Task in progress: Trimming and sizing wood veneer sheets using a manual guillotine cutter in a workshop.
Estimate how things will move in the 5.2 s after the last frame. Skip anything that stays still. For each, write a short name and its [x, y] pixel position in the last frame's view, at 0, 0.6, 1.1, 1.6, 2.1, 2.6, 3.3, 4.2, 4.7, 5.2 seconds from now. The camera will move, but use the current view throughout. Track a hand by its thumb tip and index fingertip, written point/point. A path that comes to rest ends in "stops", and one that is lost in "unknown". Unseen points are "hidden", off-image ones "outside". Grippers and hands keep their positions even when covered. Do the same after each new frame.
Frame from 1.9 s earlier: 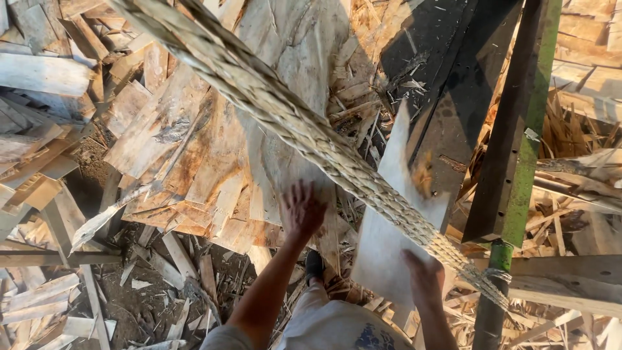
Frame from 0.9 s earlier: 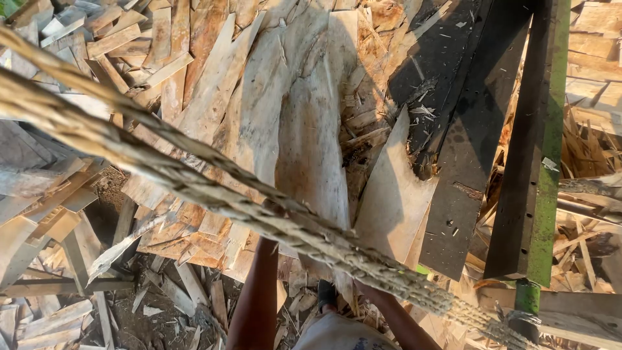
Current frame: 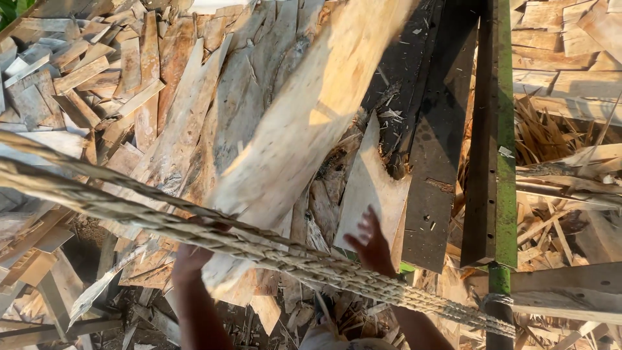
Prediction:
long bark-edged veneer sheet: [301, 136] [293, 203] [278, 210] [285, 172] [179, 212] [263, 128] [396, 171] [423, 173] [430, 167] [436, 158]
left hand: [219, 230]/[220, 216] [191, 292]/[189, 273] unknown
right hand: [351, 226]/[379, 198] [358, 207]/[381, 172] [362, 180]/[357, 166] [320, 168]/[331, 162] [311, 188]/[321, 183] [340, 215]/[343, 217] [451, 323]/[478, 325] [452, 345]/[446, 344] [526, 335]/[493, 308] [465, 318]/[489, 303]

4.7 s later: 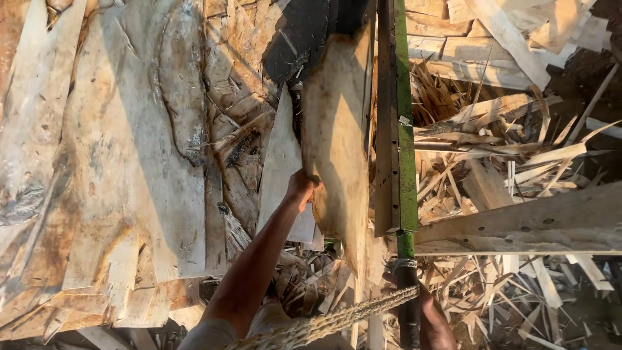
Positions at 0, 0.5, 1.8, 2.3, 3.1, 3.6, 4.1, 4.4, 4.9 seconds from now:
long bark-edged veneer sheet: [337, 141] [342, 129] [327, 136] [343, 136] [318, 132] [293, 146] [193, 141] [210, 141] [210, 141]
tapered veneer offcut: hidden hidden [379, 258] [381, 275] [431, 193] [517, 176] [390, 153] [333, 157] [243, 168]
green guillotine blade lever: [398, 122] [391, 116] [410, 136] [406, 129] stops
left hand: [314, 177]/[319, 176] [329, 164]/[322, 159] [307, 162]/[286, 144] [332, 216]/[311, 187] [330, 211]/[308, 185] [324, 222]/[304, 198] [305, 237]/[303, 213] [296, 240]/[303, 218] [177, 210]/[172, 201]
right hand: [426, 293]/[402, 270] [379, 287]/[398, 266] [424, 286]/[412, 267] [377, 269]/[392, 259] [434, 255]/[439, 248] [539, 276]/[561, 256] [429, 249]/[411, 213] [354, 181]/[354, 169] [346, 206]/[344, 192]

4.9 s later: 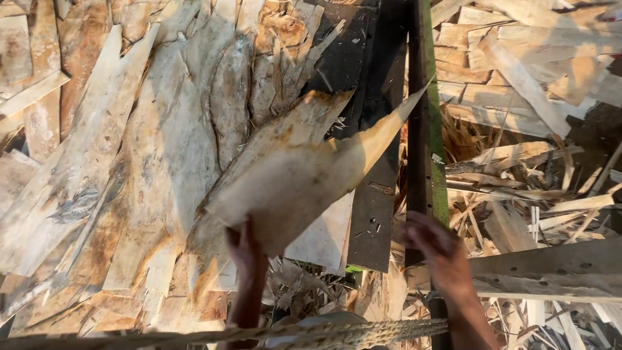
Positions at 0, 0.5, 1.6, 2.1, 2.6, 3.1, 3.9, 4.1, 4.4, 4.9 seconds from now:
tapered veneer offcut: [301, 185] [306, 160] [272, 208] [357, 190] [361, 178] [352, 175] [379, 185] [380, 182] [376, 180] [355, 177]
green guillotine blade lever: [428, 151] [435, 156] [440, 149] [439, 165] [468, 158] [434, 166] [441, 163] [448, 163] [420, 175] [430, 165]
left hand: [245, 219]/[236, 210] [253, 198]/[254, 196] [211, 210]/[209, 201] [323, 172]/[318, 173] [327, 159]/[325, 155] [324, 163]/[318, 163] [369, 214]/[366, 215] [370, 215]/[368, 214] [369, 213]/[364, 214] [360, 215]/[325, 195]
right hand: [413, 231]/[408, 217] [455, 287]/[451, 270] [462, 321]/[468, 282] [431, 325]/[456, 287] [470, 312]/[492, 263] [416, 311]/[436, 291] [435, 317]/[445, 294] [436, 322]/[456, 295] [397, 311]/[409, 299] [411, 315]/[425, 304]

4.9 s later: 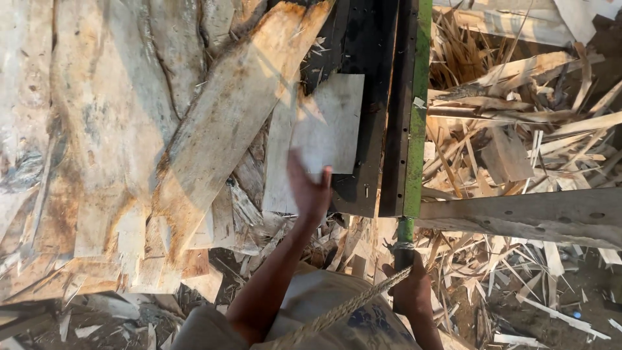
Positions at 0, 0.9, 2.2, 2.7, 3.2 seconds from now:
tapered veneer offcut: [328, 124] [354, 129] [369, 126] [335, 133] [329, 169]
green guillotine blade lever: [412, 107] [414, 102] [420, 109] [398, 114] [413, 109]
left hand: [332, 168]/[295, 147] [319, 147]/[321, 152] [350, 152]/[342, 155] [329, 163]/[326, 163] [307, 198]/[304, 180]
right hand: [385, 265]/[400, 254] [389, 264]/[412, 250] [406, 267]/[412, 255] [379, 265]/[392, 255] [377, 258]/[382, 237]

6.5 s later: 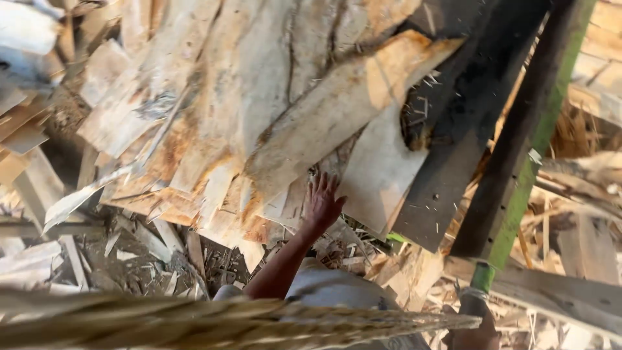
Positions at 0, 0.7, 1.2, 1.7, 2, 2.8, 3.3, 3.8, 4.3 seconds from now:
notched pointed veneer piece: [381, 170] [381, 170] [381, 170] [381, 170] [387, 155] [386, 123] [445, 150] [448, 168] [456, 166]
long bark-edged veneer sheet: [335, 112] [335, 112] [325, 98] [309, 89] stops
green guillotine blade lever: [523, 151] [514, 142] [522, 143] [518, 143] [526, 139] [529, 144] [530, 150] [535, 157] [524, 159]
left hand: [346, 195]/[333, 170] [337, 174]/[321, 150] [301, 130]/[303, 141] [357, 208]/[335, 181] [378, 226]/[357, 188] [338, 181]/[346, 168] [396, 194]/[390, 182] [413, 211]/[411, 210] [419, 204]/[417, 203]
right hand: [461, 302]/[461, 303] [443, 296]/[456, 299] [453, 300]/[464, 298] [456, 301]/[467, 303] [460, 295]/[468, 297] [460, 295]/[470, 293] [465, 302]/[474, 297] [465, 305]/[483, 300] [459, 306]/[476, 299]

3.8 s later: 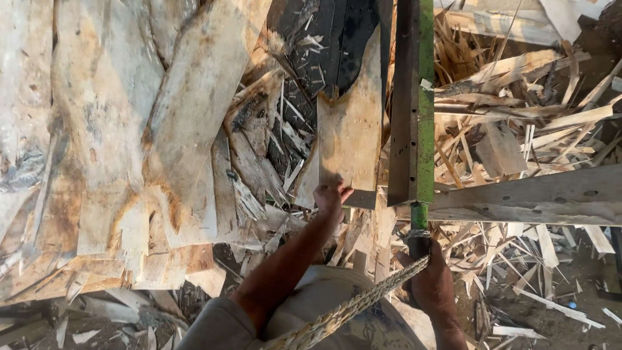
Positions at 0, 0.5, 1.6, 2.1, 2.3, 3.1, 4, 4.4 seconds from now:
notched pointed veneer piece: [350, 131] [357, 127] [320, 119] [322, 150] [341, 133] [342, 124] [316, 193] hidden
green guillotine blade lever: [417, 97] [412, 101] [404, 103] [413, 98] [412, 103] [400, 109] hidden hidden
left hand: [341, 181]/[340, 179] [346, 171]/[344, 170] [308, 165]/[302, 161] [275, 154]/[272, 138] [297, 119]/[293, 104] [304, 116]/[301, 101] [258, 180]/[264, 178] [91, 153]/[69, 144]
right hand: [400, 254]/[415, 242] [398, 255]/[412, 243] [385, 253]/[399, 243] [401, 258]/[417, 243] [395, 255]/[411, 240] [382, 248]/[395, 236] unknown

